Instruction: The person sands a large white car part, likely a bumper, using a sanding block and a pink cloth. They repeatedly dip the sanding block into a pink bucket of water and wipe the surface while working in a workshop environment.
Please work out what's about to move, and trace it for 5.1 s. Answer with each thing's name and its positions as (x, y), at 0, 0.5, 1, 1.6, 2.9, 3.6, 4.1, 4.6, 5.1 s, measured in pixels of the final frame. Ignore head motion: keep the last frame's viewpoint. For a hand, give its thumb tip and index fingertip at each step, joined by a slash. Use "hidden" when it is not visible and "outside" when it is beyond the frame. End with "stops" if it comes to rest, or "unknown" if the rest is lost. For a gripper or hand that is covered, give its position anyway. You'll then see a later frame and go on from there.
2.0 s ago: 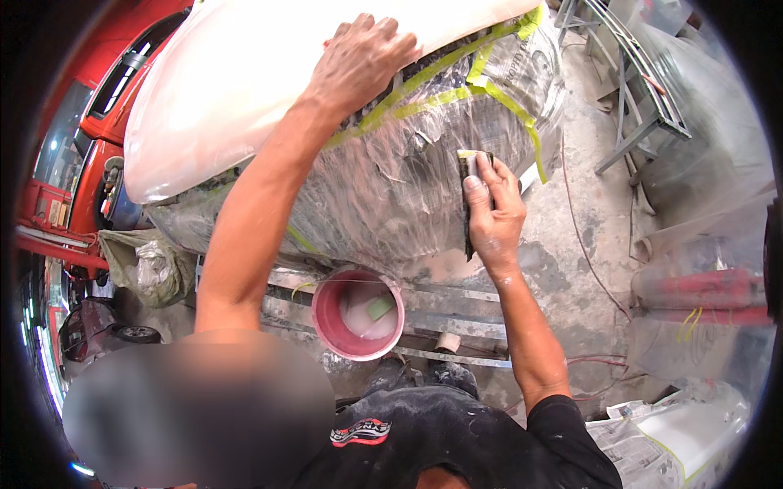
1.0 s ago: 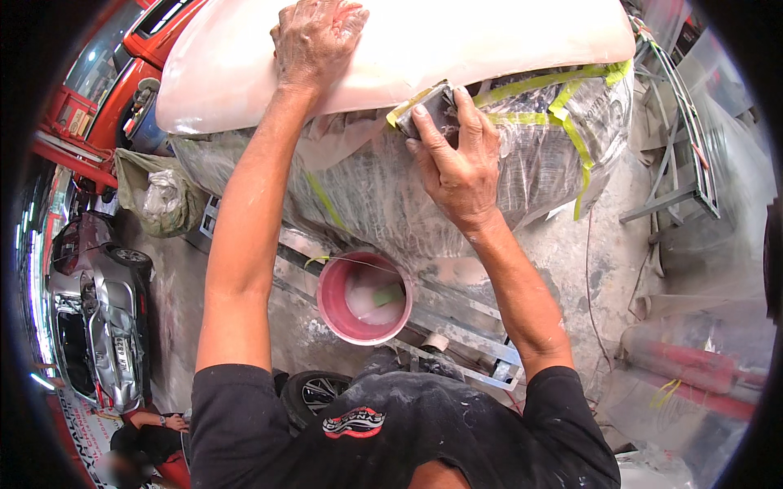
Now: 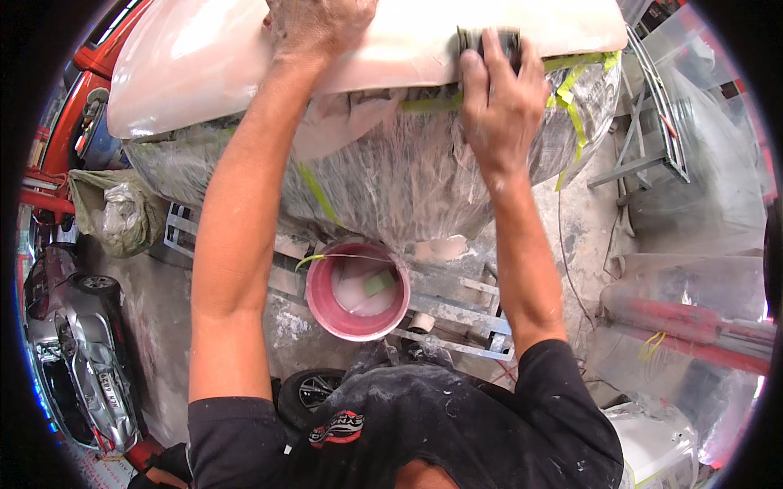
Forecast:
dark sanding block wrapped in sandpaper: (489, 51) (506, 37) (463, 93) (446, 67) (544, 6) (562, 31) (609, 38) (602, 36) (531, 44)
pink cloth: hidden hidden hidden (327, 1) outside outside outside outside outside
right hand: (464, 60)/(481, 32) (477, 44)/(503, 20) (458, 113)/(434, 102) (437, 93)/(430, 62) (529, 9)/outside (544, 38)/(554, 20) (592, 32)/(607, 27) (589, 29)/(601, 26) (508, 55)/(518, 33)

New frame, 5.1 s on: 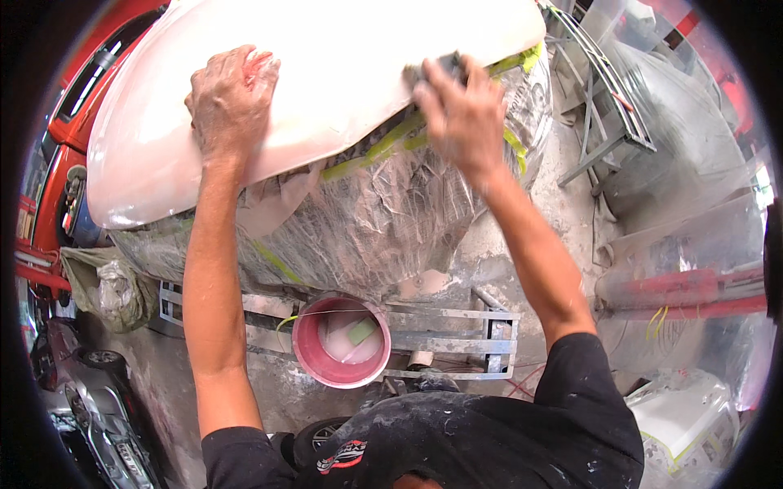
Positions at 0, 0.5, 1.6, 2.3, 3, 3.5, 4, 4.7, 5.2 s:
dark sanding block wrapped in sandpaper: (439, 73) (425, 61) (418, 70) (384, 114) (426, 76) (413, 65) (434, 26) (413, 19) (403, 33)
pink cloth: (250, 73) (255, 71) (253, 67) (251, 72) (252, 73) (249, 73) (260, 70) (267, 64) (266, 69)
left hand: (271, 65)/(251, 48) (272, 61)/(255, 56) (274, 60)/(253, 45) (271, 67)/(252, 51) (273, 69)/(251, 53) (269, 67)/(245, 48) (280, 64)/(257, 48) (292, 61)/(270, 47) (292, 60)/(268, 46)
right hand: (418, 93)/(425, 66) (409, 80)/(417, 51) (401, 89)/(409, 62) (363, 146)/(369, 111) (408, 93)/(416, 65) (398, 88)/(403, 59) (417, 40)/(423, 21) (403, 25)/(407, 9) (391, 44)/(394, 23)

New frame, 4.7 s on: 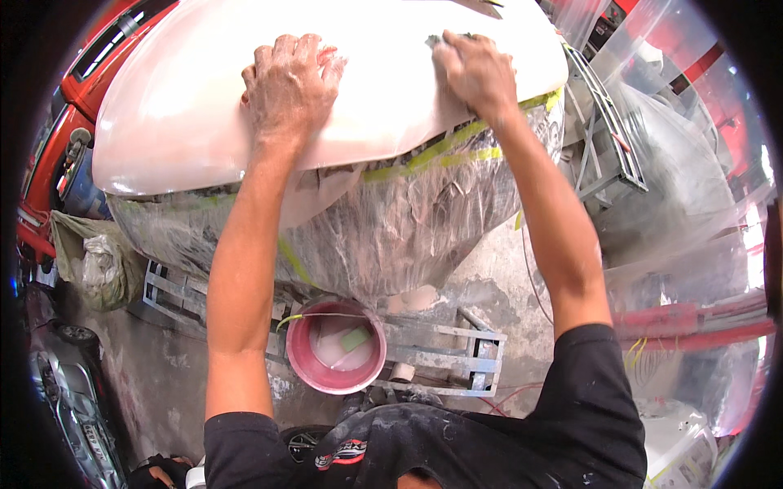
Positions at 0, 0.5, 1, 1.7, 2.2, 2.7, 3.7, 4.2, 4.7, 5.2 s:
dark sanding block wrapped in sandpaper: (450, 45) (440, 57) (429, 120) (442, 88) (397, 126) (430, 44) (461, 324) (424, 338) (417, 344) (428, 338)
pink cloth: (311, 61) (307, 66) (290, 73) (302, 68) (302, 66) (279, 65) (333, 317) (335, 329) (329, 345) (330, 336)
left hand: (336, 64)/(317, 45) (337, 63)/(315, 43) (322, 61)/(304, 54) (321, 57)/(303, 47) (335, 55)/(318, 44) (331, 49)/(316, 41) (332, 310)/(330, 299) (339, 326)/(332, 320) (334, 343)/(326, 336) (338, 333)/(330, 322)
right hand: (442, 50)/(445, 35) (430, 65)/(432, 46) (414, 140)/(420, 110) (424, 102)/(438, 81) (391, 156)/(379, 125) (417, 50)/(422, 32) (458, 334)/(459, 313) (426, 350)/(425, 331) (415, 359)/(416, 338) (426, 351)/(429, 331)

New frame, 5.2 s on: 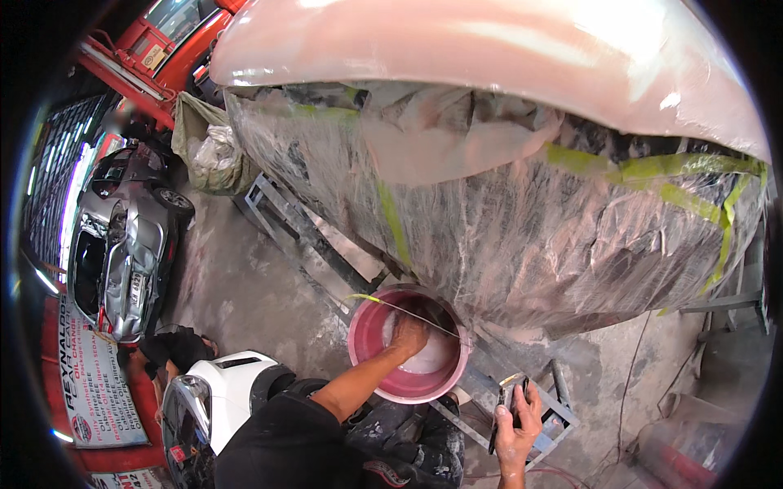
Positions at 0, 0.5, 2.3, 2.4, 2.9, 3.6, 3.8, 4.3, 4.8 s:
dark sanding block wrapped in sandpaper: (510, 399) (519, 404) (569, 425) (578, 414) (579, 420) (569, 428) (599, 424) (691, 378) (696, 364)
left hand: (425, 327)/(424, 311) (418, 336)/(413, 325) (683, 81)/(663, 27) (699, 138)/(674, 56) (672, 224)/(668, 104) (686, 217)/(694, 104) (619, 267)/(663, 157) (677, 177)/(682, 76) (691, 227)/(719, 147)
right hand: (498, 411)/(516, 391) (512, 417)/(527, 395) (562, 436)/(581, 415) (568, 429)/(587, 404) (568, 430)/(588, 405) (549, 436)/(587, 411) (579, 432)/(620, 407) (660, 394)/(710, 347) (677, 377)/(712, 339)

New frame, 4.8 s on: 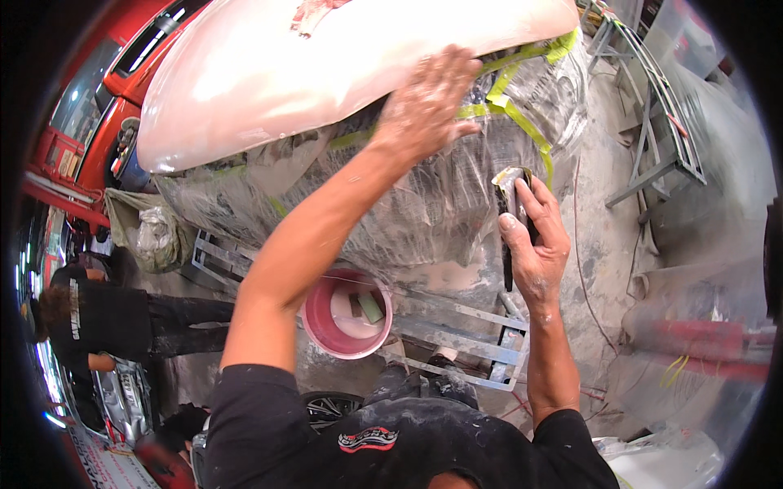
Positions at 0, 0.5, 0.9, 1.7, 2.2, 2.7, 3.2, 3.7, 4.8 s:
dark sanding block wrapped in sandpaper: (514, 205) (519, 168) (476, 158) (379, 72) (352, 124) (360, 97) (442, 23) (466, 46) (518, 19)
left hand: (479, 126)/(473, 63) (427, 154)/(417, 88) (342, 188)/(329, 129) (278, 80)/(264, 63) (273, 79)/(263, 60) (274, 84)/(267, 62) (276, 85)/(274, 67) (274, 89)/(273, 72) (273, 94)/(267, 74)
right hand: (501, 221)/(518, 183) (506, 176)/(524, 141) (459, 169)/(472, 130) (367, 93)/(360, 61) (347, 144)/(335, 117) (350, 125)/(344, 95) (422, 33)/(434, 14) (433, 57)/(450, 42) (503, 29)/(512, 11)

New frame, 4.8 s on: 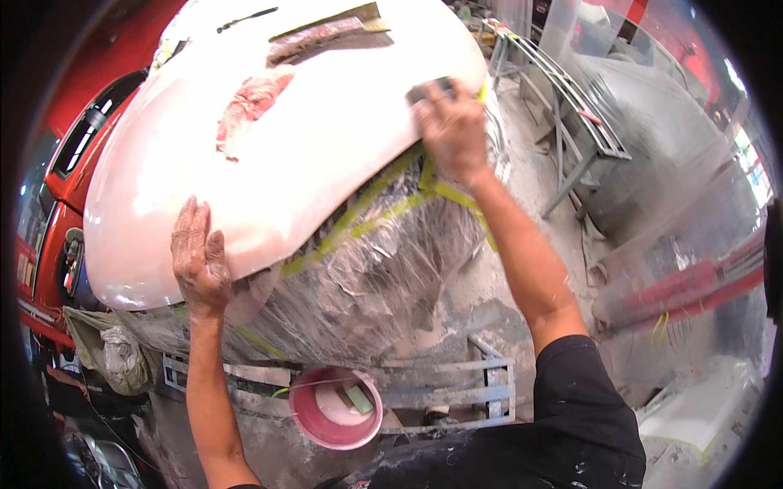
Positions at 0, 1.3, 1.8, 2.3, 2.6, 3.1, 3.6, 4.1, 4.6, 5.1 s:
dark sanding block wrapped in sandpaper: (432, 93) (386, 149) (399, 131) (443, 97) (411, 136) (427, 115) (458, 79) (472, 67) (445, 108) (425, 125)
left hand: (216, 229)/(204, 205) (244, 223)/(218, 203) (241, 222)/(216, 200) (250, 213)/(226, 189) (243, 217)/(218, 195) (243, 217)/(218, 196) (248, 212)/(224, 189) (247, 211)/(226, 184) (245, 213)/(225, 193) (235, 226)/(213, 205)
right hand: (419, 108)/(425, 84) (379, 169)/(381, 138) (394, 148)/(394, 118) (436, 107)/(438, 82) (407, 149)/(408, 124) (423, 127)/(423, 100) (456, 84)/(462, 67) (468, 75)/(476, 58) (436, 117)/(435, 100) (424, 135)/(420, 112)

